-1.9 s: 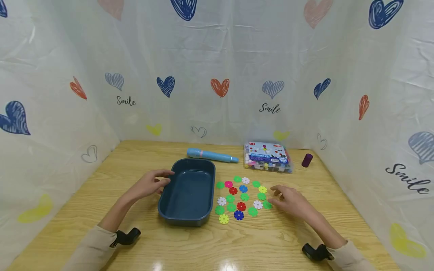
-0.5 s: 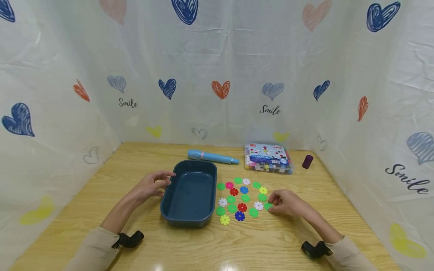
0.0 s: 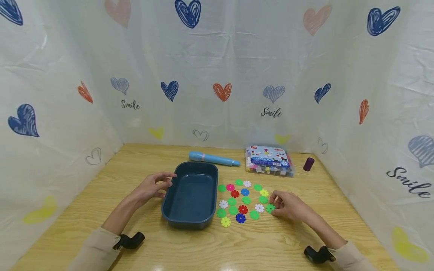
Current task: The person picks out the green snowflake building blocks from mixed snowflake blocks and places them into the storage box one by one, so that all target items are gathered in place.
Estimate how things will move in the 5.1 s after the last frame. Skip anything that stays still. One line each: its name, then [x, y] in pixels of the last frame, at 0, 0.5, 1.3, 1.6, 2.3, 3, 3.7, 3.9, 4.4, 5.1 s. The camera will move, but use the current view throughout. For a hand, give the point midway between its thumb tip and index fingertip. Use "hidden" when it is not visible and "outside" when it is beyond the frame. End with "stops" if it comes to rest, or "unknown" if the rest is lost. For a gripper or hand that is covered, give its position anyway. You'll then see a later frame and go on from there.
green snowflake block: [270, 209] [272, 209] [272, 206] [271, 203] [265, 188] [251, 177] [230, 165] [226, 163] [207, 162] [192, 169]
right hand: [270, 211] [272, 209] [272, 204] [272, 201] [265, 186] [250, 175] [228, 164] [223, 161] [204, 160] [189, 167]

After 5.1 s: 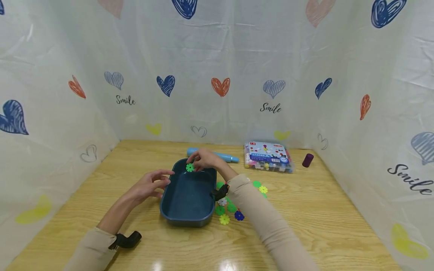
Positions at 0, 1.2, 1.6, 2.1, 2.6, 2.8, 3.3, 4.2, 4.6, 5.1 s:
green snowflake block: [190, 167] [184, 175] stops
right hand: [187, 165] [182, 172] [182, 173] [183, 172] [187, 168] [193, 164] [220, 169] [250, 201] [254, 212] [252, 216]

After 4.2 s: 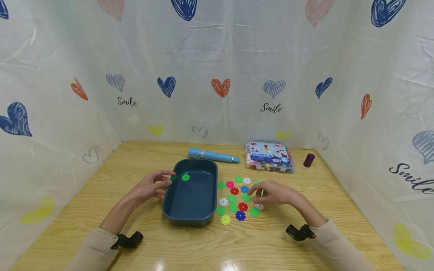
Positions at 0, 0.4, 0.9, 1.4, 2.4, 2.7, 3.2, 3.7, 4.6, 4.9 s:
green snowflake block: [254, 212] [254, 212] [254, 212] [255, 213] [256, 212] [256, 211] [256, 204] [249, 193] [238, 175] [232, 172]
right hand: [251, 201] [255, 212] [253, 216] [253, 216] [255, 213] [254, 211] [253, 204] [247, 194] [236, 174] [228, 170]

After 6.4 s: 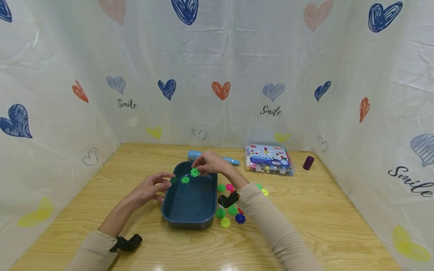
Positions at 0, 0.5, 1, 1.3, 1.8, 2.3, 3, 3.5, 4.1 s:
green snowflake block: [195, 172] [187, 178] [186, 183] [186, 184] [184, 187] stops
right hand: [191, 170] [183, 175] [182, 180] [182, 182] [181, 184] [181, 181] [194, 170] [213, 176] [243, 187]

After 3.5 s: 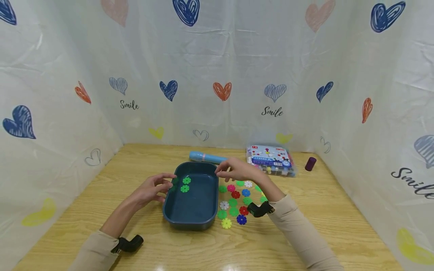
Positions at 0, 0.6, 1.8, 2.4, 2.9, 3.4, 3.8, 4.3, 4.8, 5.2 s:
green snowflake block: [264, 200] [264, 200] [264, 200] [264, 199] [265, 200] [265, 198] [260, 191] [252, 185] [237, 178] [224, 175]
right hand: [214, 177] [244, 188] [262, 202] [263, 201] [264, 199] [264, 195] [258, 188] [249, 183] [234, 176] [220, 173]

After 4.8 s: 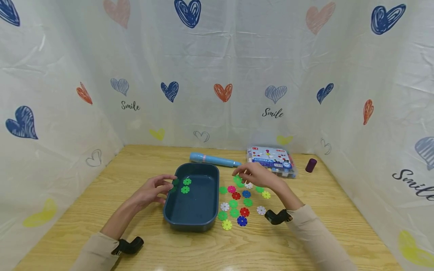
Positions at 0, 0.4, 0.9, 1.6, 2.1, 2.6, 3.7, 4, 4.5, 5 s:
green snowflake block: [238, 179] [225, 176] [209, 172] [195, 176] [190, 180] [186, 189] [183, 197] stops
right hand: [234, 177] [221, 174] [205, 170] [191, 173] [186, 177] [183, 186] [183, 188] [188, 181] [205, 177] [225, 182]

